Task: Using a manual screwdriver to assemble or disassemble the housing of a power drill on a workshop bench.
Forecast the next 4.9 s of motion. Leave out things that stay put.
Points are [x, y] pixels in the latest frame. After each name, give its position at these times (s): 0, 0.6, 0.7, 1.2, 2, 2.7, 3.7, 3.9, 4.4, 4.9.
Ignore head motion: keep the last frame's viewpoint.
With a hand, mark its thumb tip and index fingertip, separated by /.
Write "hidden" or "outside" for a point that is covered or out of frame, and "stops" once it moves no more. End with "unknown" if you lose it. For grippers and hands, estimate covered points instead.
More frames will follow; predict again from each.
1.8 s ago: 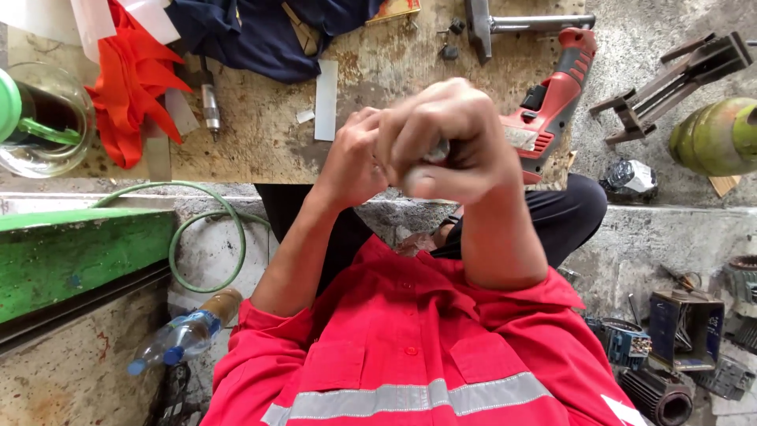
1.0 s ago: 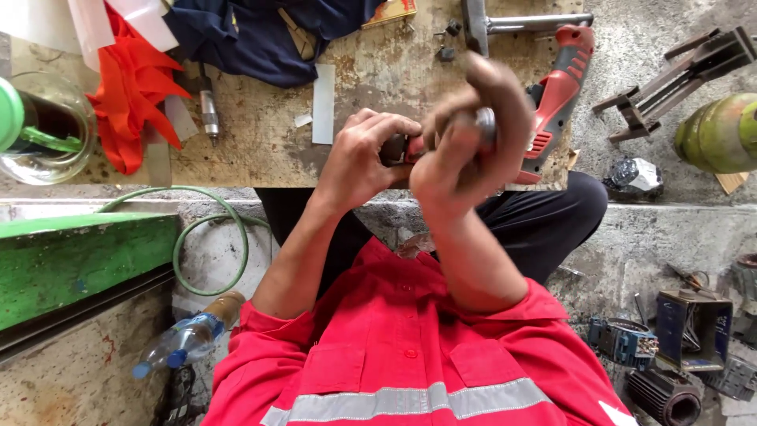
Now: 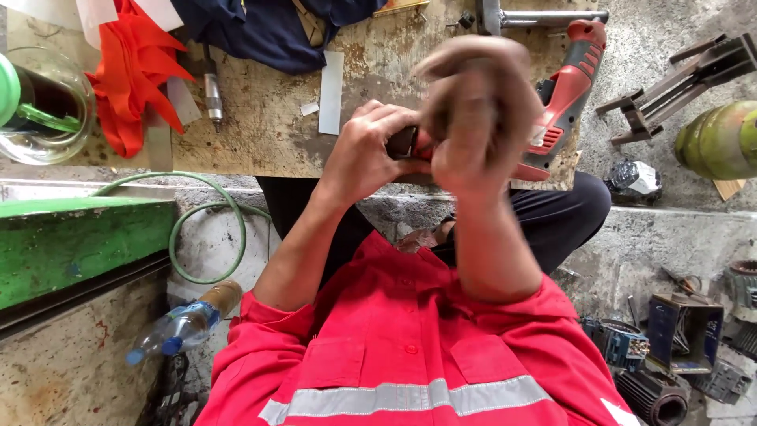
red-handled screwdriver: [464, 118] [463, 128] [466, 143] [465, 143] [475, 119] [465, 135] [478, 134] [484, 147] [477, 134] [497, 107]
left hand: [433, 173]/[424, 121] [426, 158]/[424, 125] [428, 158]/[424, 128] [429, 159]/[413, 139] [432, 173]/[424, 123] [436, 165]/[412, 137] [436, 175]/[428, 121] stops
right hand: [470, 79]/[428, 74] [440, 111]/[433, 102] [432, 148]/[435, 166] [441, 174]/[427, 177] [468, 120]/[445, 74] [438, 139]/[432, 161] [496, 124]/[460, 110] [478, 189]/[449, 183] [520, 132]/[499, 107] [556, 86]/[505, 84]

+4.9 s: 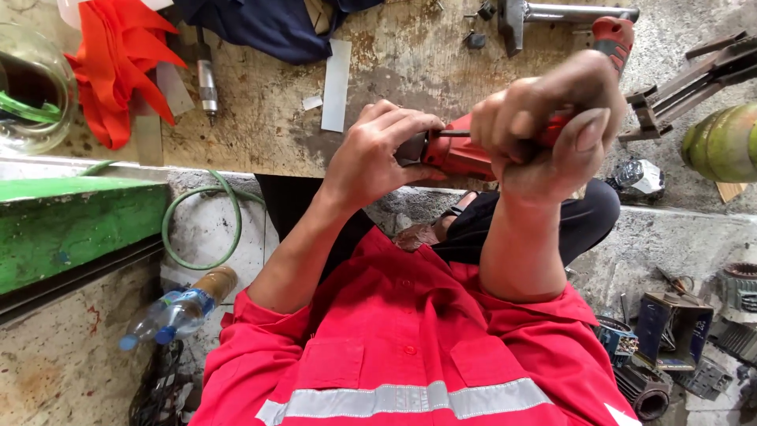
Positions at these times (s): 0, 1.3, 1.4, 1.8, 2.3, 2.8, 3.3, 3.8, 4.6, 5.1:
red and grey power drill: [518, 134] [525, 138] [529, 145] [534, 147] [540, 140] [535, 145] [533, 141] [536, 152] [552, 155] [545, 152]
red-handled screwdriver: [526, 133] [499, 113] [514, 115] [637, 191] [616, 211] [607, 214] [588, 219] [750, 283] [737, 238] [740, 239]
left hand: [441, 178]/[436, 121] [438, 175]/[436, 123] [441, 179]/[436, 125] [488, 190]/[481, 111] [503, 187]/[520, 115] [510, 186]/[523, 116] [505, 187]/[520, 114] [505, 189]/[526, 118] [591, 205]/[598, 195] [544, 221]/[609, 186]
right hand: [599, 119]/[536, 106] [533, 109]/[490, 71] [555, 107]/[508, 78] outside/[677, 173] [621, 229]/[566, 242] [650, 207]/[602, 198] [646, 235]/[566, 214] outside outside/[706, 231] outside/[750, 234]

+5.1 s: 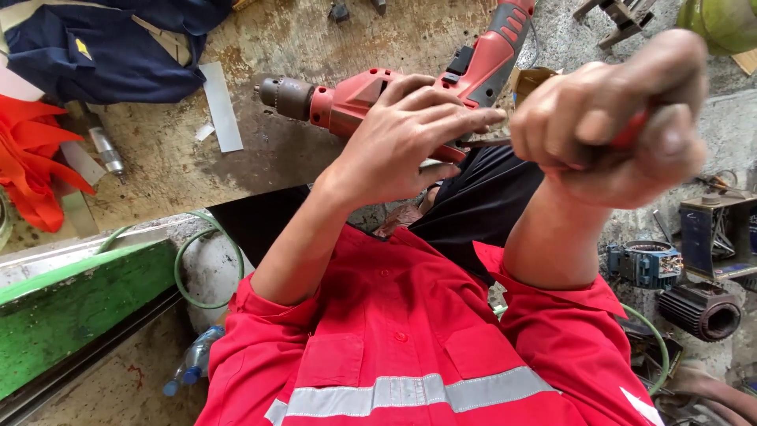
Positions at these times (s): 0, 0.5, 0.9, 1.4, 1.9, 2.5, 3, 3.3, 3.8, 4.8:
red-handled screwdriver: [574, 134] [559, 147] [546, 146] [535, 191] [583, 120] [545, 79] [542, 63] [536, 44] [539, 44] [419, 11]
left hand: [461, 170]/[499, 113] [482, 152]/[487, 132] [465, 175]/[485, 95] [453, 173]/[490, 107] [451, 193]/[469, 44] [460, 181]/[457, 84] [461, 177]/[457, 78] [462, 175]/[453, 57] [455, 171]/[405, 4] [457, 169]/[381, 35]
right hand: [661, 124]/[593, 124] [581, 173]/[508, 198] [561, 163]/[501, 181] [604, 209]/[530, 185] [749, 112]/[628, 106] [586, 67]/[527, 103] outside/[538, 29] outside/[539, 44] [551, 60]/[526, 80] outside/[398, 17]

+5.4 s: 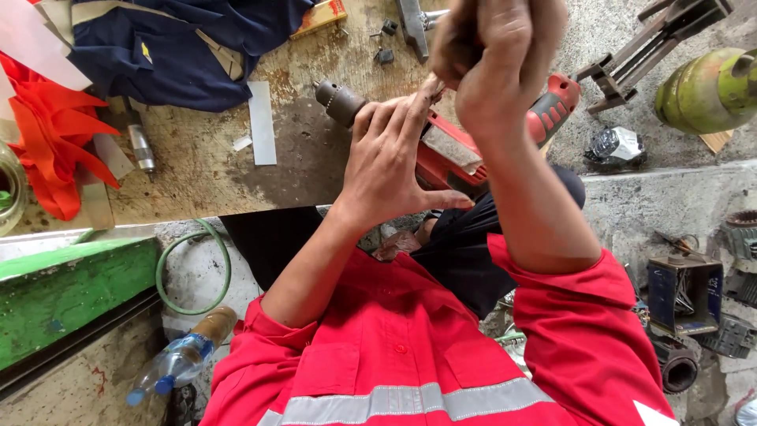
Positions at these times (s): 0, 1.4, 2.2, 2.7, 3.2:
red-handled screwdriver: [475, 47] [462, 73] [650, 191] [651, 192] [637, 183]
left hand: [476, 212]/[431, 84] [460, 194]/[417, 102] [504, 211]/[515, 145] [533, 190]/[520, 177] [526, 192]/[525, 166]
right hand: outside/[463, 30] [475, 57]/[435, 60] outside/[673, 167] [700, 194]/[623, 202] [741, 186]/[672, 152]

